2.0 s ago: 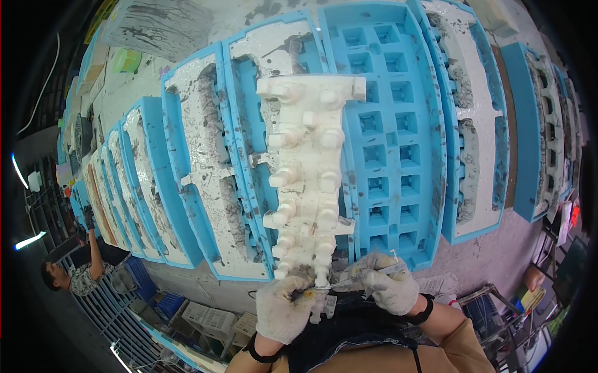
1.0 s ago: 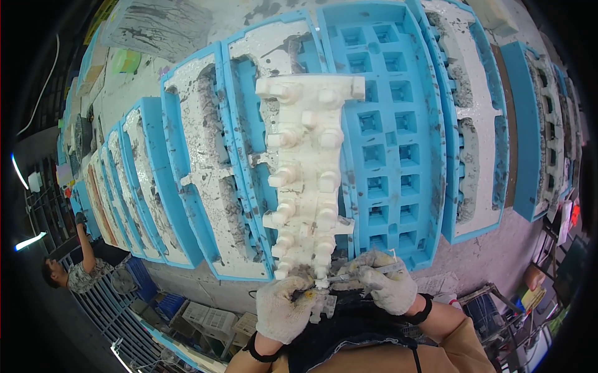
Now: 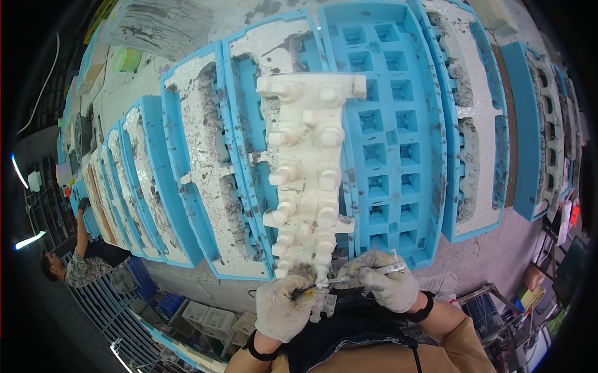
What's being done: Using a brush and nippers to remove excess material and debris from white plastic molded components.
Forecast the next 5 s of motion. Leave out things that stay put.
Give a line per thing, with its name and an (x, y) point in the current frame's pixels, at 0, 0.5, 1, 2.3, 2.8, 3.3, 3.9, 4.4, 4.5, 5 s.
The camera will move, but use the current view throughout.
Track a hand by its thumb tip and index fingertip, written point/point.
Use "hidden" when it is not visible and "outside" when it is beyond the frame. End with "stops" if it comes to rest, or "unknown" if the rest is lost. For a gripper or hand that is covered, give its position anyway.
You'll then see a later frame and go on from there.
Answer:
slim metal scalpel: (368, 274) (381, 278) (369, 258) (373, 248) (374, 250) (374, 251) (373, 252) (375, 251) (375, 251) (369, 250)
left hand: (317, 294)/(306, 286) (325, 296)/(311, 286) (341, 284)/(322, 281) (351, 283)/(325, 267) (351, 284)/(325, 268) (347, 283)/(326, 268) (344, 283)/(325, 272) (347, 284)/(324, 268) stops
right hand: (359, 271)/(351, 270) (377, 277)/(368, 273) (365, 252)/(363, 243) (363, 252)/(359, 245) (363, 259)/(362, 251) (362, 257)/(360, 250) (359, 257)/(363, 252) (364, 258)/(363, 251) (365, 258)/(362, 250) (355, 258)/(355, 250)

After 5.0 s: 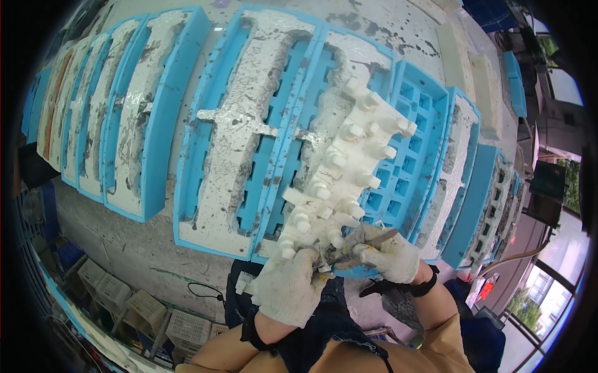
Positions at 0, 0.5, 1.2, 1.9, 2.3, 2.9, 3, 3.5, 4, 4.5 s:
slim metal scalpel: (363, 247) (365, 248) (365, 252) (369, 262) (351, 263) (347, 265) stops
left hand: (328, 276)/(314, 256) (328, 275)/(314, 257) (328, 274)/(316, 267) (244, 295)/(233, 285) (308, 282)/(294, 275) (310, 280)/(296, 274) stops
right hand: (354, 251)/(347, 246) (356, 249)/(348, 247) (359, 252)/(351, 249) (368, 259)/(357, 256) (354, 254)/(342, 254) (347, 258)/(334, 258) stops

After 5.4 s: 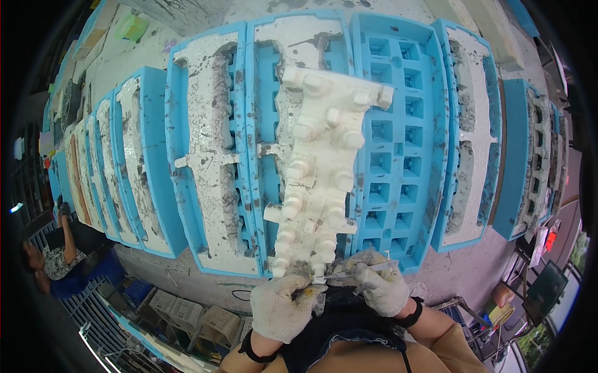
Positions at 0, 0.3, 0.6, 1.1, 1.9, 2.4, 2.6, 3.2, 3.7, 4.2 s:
slim metal scalpel: (360, 270) (362, 272) (361, 272) (355, 273) (357, 314) (367, 288) (370, 287) (363, 290) (356, 287) (358, 285)
left hand: (320, 290)/(307, 283) (320, 291)/(307, 284) (320, 290)/(307, 283) (320, 287)/(310, 291) (248, 297)/(255, 303) (238, 299)/(224, 282) (235, 302)/(225, 288) (270, 302)/(272, 297) (299, 303)/(292, 291) (298, 307)/(293, 294)
right hand: (356, 269)/(346, 263) (361, 271)/(350, 265) (365, 270)/(353, 265) (359, 268)/(348, 266) (344, 323)/(333, 314) (369, 286)/(363, 286) (369, 283)/(362, 282) (365, 285)/(355, 279) (356, 284)/(348, 277) (361, 281)/(350, 272)

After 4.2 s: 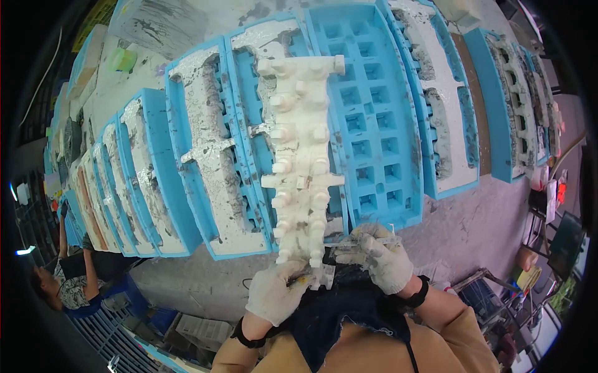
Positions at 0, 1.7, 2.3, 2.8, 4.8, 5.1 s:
slim metal scalpel: (363, 242) (355, 254) (355, 257) stops
right hand: (364, 237)/(353, 232) (358, 246)/(349, 241) (354, 253)/(347, 250) (353, 256)/(346, 250) (355, 255)/(346, 252) (352, 259)/(346, 255)

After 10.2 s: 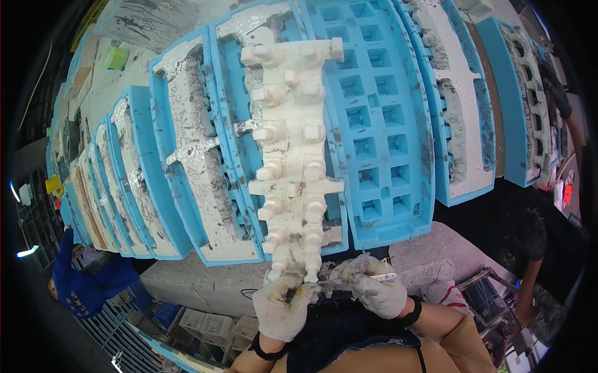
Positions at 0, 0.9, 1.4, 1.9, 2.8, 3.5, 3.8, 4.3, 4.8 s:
slim metal scalpel: (355, 280) (371, 276) (356, 272) stops
right hand: (354, 278)/(347, 276) (373, 278)/(366, 273) (352, 270)/(342, 265) (351, 270)/(337, 266) (349, 270)/(337, 266) (353, 270)/(339, 268) (349, 270)/(336, 268) stops

